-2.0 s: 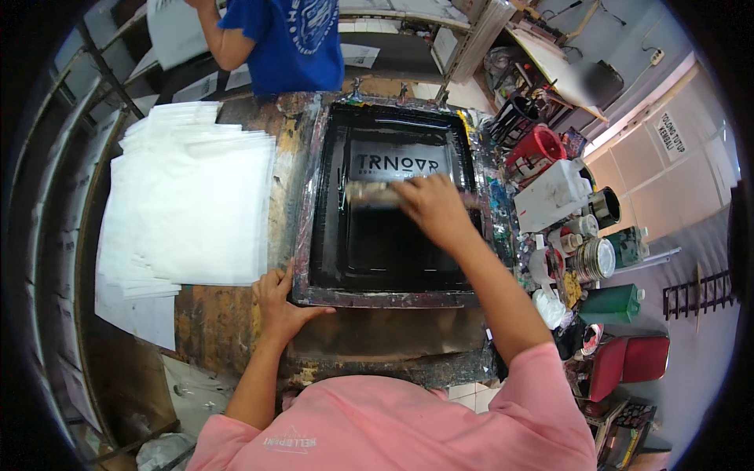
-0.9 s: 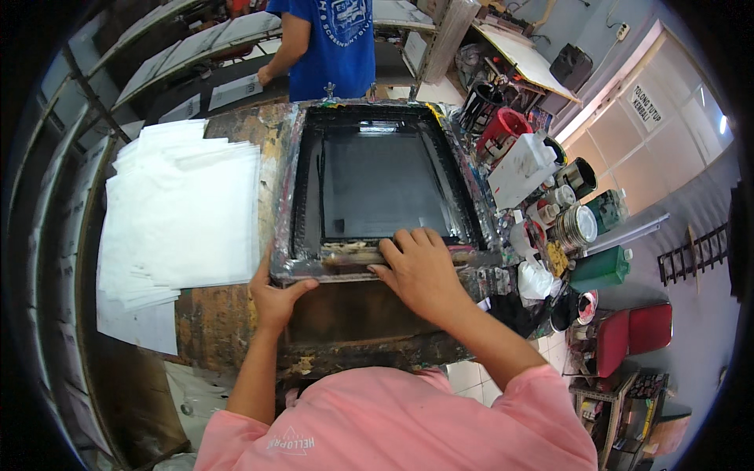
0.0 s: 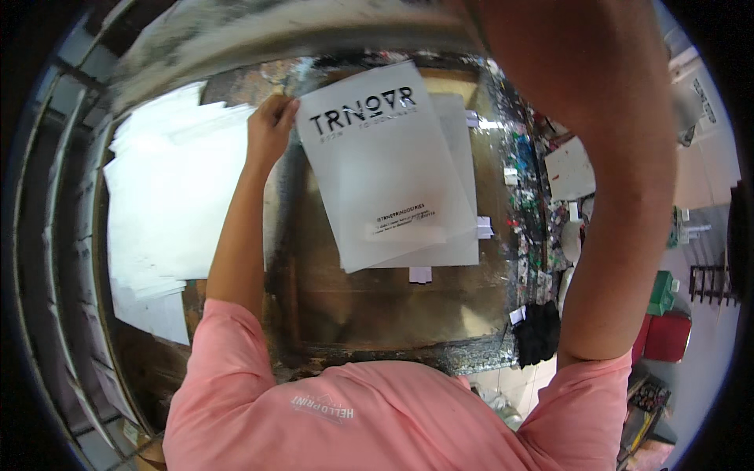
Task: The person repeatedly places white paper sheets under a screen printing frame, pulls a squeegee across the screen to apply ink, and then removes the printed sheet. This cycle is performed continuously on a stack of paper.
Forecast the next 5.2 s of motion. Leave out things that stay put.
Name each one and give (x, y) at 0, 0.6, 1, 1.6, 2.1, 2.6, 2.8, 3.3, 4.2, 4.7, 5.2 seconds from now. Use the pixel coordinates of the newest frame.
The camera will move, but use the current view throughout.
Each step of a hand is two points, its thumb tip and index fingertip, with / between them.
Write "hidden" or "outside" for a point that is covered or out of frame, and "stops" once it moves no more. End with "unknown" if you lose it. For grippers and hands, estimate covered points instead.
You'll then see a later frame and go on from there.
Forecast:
wooden squeegee: (376, 31) (416, 61) outside (423, 187) (428, 248) (406, 195) (401, 106) (416, 174) outside outside (401, 29)
screen printing frame: (342, 24) (405, 104) (395, 59) (379, 49) (401, 172) (400, 168) (400, 168) (400, 168) (389, 16) (369, 41) (372, 92)
white paper sheet: (379, 167) (163, 222) (164, 244) (164, 244) (164, 244) hidden hidden hidden hidden hidden hidden
white paper sheet: hidden hidden (310, 186) (404, 184) hidden hidden hidden hidden (403, 183) (312, 185) (193, 194)
left hand: (295, 105)/(291, 107) (165, 228)/(141, 220) (384, 294)/(370, 218) (462, 308)/(455, 230) (332, 284)/(279, 224) (340, 309)/(293, 258) (339, 313)/(288, 260) (337, 300)/(283, 248) (339, 103)/(332, 94) (208, 184)/(212, 187) (256, 262)/(222, 223)
right hand: outside (390, 63)/(461, 58) outside/(462, 19) outside (398, 258)/(414, 228) (392, 210)/(391, 179) (379, 117)/(389, 101) (388, 186)/(406, 167) outside outside (391, 17)/outside

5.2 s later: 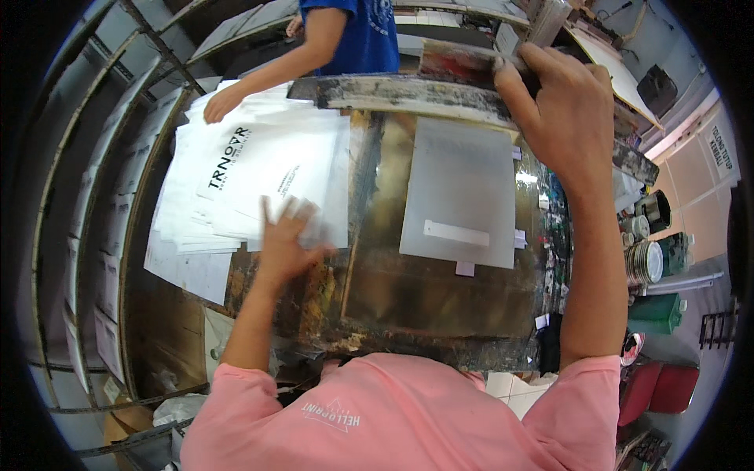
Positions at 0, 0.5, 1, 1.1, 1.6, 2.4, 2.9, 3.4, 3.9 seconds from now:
wooden squeegee: (501, 68) (490, 47) (477, 26) (474, 22) (468, 213) (463, 264) (516, 158) (483, 25) (504, 46)
screen printing frame: (471, 104) (516, 82) (495, 73) (498, 75) (462, 182) (462, 182) (484, 145) (469, 76) (469, 85)
white paper sheet: (324, 194) (460, 194) (462, 195) (475, 193) hidden hidden (477, 236) (455, 200) (345, 169)
left hand: (314, 241)/(292, 198) (473, 309)/(478, 236) (485, 308)/(497, 240) (480, 268)/(473, 204) (382, 283)/(350, 225) (380, 285)/(354, 231) (352, 186)/(311, 135) (408, 126)/(408, 118) (247, 159)/(249, 165)
right hand: (501, 61)/(527, 56) (504, 23)/(544, 77) (485, 6)/(533, 58) (495, 10)/(535, 48) (462, 220)/(458, 199) (446, 275)/(453, 249) (476, 158)/(507, 148) (486, 26)/(517, 37) (508, 42)/(529, 38)

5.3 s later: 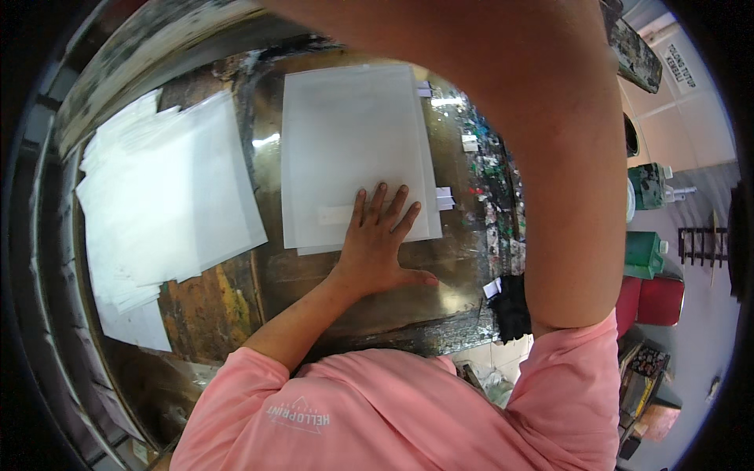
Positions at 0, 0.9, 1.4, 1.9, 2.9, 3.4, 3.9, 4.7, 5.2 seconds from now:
wooden squeegee: hidden (387, 223) (367, 146) (368, 100) outside outside outside (369, 97) (390, 164)
screen printing frame: (318, 18) (355, 145) (360, 148) (360, 148) outside (265, 14) (311, 13) (318, 12) (336, 140)
white paper sheet: (353, 157) hidden hidden hidden (367, 162) (266, 180) (159, 222) hidden hidden
white paper sheet: (218, 177) (218, 177) (218, 177) (218, 177) (218, 177) (218, 177) (230, 180) (366, 160) (350, 259)
left hand: (431, 282)/(412, 203) (293, 271)/(241, 218) (307, 297)/(256, 247) (298, 290)/(249, 242) (292, 85)/(286, 79) (162, 198)/(165, 198) (312, 269)/(286, 205) (435, 298)/(432, 214) (258, 250)/(216, 190)
right hand: outside (357, 242)/(376, 213) (349, 162)/(350, 138) (340, 115)/(353, 98) unknown

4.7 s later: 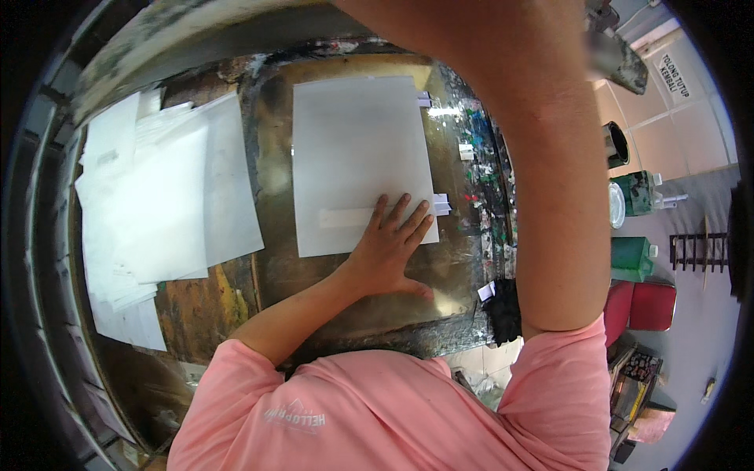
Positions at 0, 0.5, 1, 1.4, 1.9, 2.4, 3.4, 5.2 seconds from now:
wooden squeegee: (374, 103) (390, 166) (368, 95) (369, 180) (383, 244) outside (321, 31) (368, 171)
screen printing frame: (336, 24) (342, 142) (349, 150) (349, 150) (363, 152) (348, 39) (332, 80) (355, 154)
white paper sheet: (363, 165) (351, 256) (351, 256) (351, 256) (351, 256) (351, 256) (351, 256) hidden
left hand: (430, 299)/(426, 217) (260, 248)/(218, 190) (304, 288)/(257, 241) (302, 293)/(256, 247) (284, 272)/(236, 226) (278, 93)/(274, 90) (201, 251)/(167, 224) (304, 297)/(253, 244)
right hand: outside (351, 191)/(360, 135) (350, 105)/(346, 89) (350, 197)/(351, 170) (350, 259)/(368, 233) outside (309, 27)/(381, 9) (354, 189)/(351, 159)

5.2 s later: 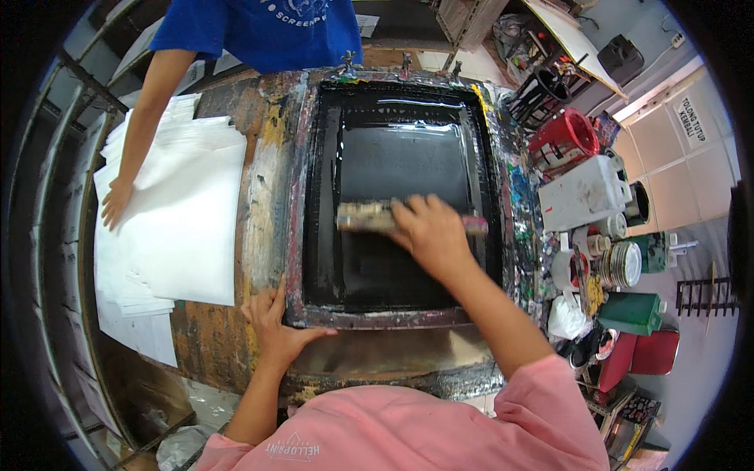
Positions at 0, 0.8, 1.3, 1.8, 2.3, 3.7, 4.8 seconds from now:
wooden squeegee: (411, 219) (424, 287) (486, 50) outside (464, 29) (412, 37) (408, 110)
screen printing frame: (401, 200) (396, 202) (445, 113) (439, 41) (399, 94) (459, 102) (401, 202)
white paper sheet: (257, 211) (257, 211) (257, 211) (403, 204) (231, 182) (54, 213) hidden
left hand: (331, 334)/(284, 277) (330, 317)/(279, 269) (285, 132)/(262, 109) (335, 107)/(332, 110) (138, 211)/(142, 215) (451, 312)/(439, 235) (331, 341)/(278, 280)
right hand: (394, 234)/(396, 205) (402, 298)/(418, 275) (452, 43)/(508, 57) outside (446, 34)/(515, 37) outside/(515, 50) (380, 116)/(396, 108)

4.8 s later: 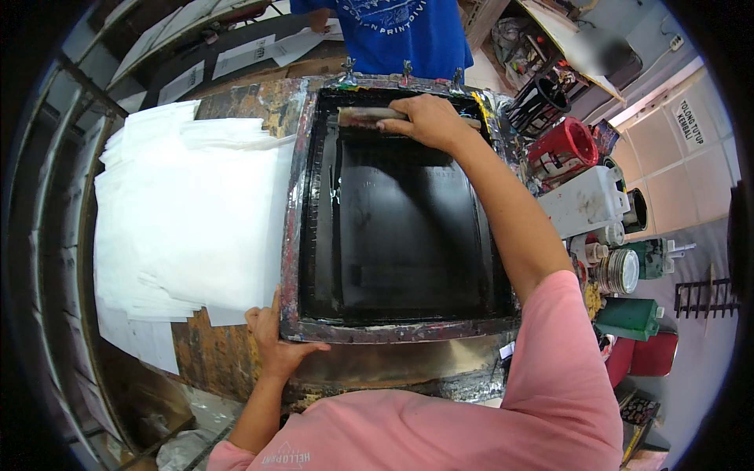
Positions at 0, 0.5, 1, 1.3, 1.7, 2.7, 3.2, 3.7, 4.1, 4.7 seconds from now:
wooden squeegee: (408, 120) (427, 303) (503, 74) (392, 5) (468, 45) (463, 83) (459, 102) (416, 309) (408, 142) (429, 304)
screen printing frame: (401, 212) (408, 205) (448, 123) (406, 79) (411, 106) (420, 98) (405, 136) (397, 202) stops
white paper sheet: hidden hidden (437, 293) (416, 226) (287, 231) (220, 61) stops
white paper sheet: (253, 230) (253, 230) (253, 230) (253, 230) (253, 230) (413, 232) (406, 254) hidden hidden hidden
left hand: (332, 350)/(279, 290) (329, 326)/(278, 278) (322, 143)/(315, 133) (338, 128)/(334, 126) (189, 200)/(193, 206) (450, 343)/(442, 269) (382, 290)/(311, 199) (336, 333)/(289, 278) (335, 346)/(283, 285) (338, 327)/(278, 276)
right hand: (380, 127)/(395, 118) (398, 314)/(418, 292) (473, 74)/(511, 45) (449, 38)/(491, 33) (471, 46)/(506, 37) (514, 87)/(538, 108) (450, 118)/(495, 34) (397, 324)/(401, 298) (382, 150)/(395, 137) (406, 311)/(422, 286)

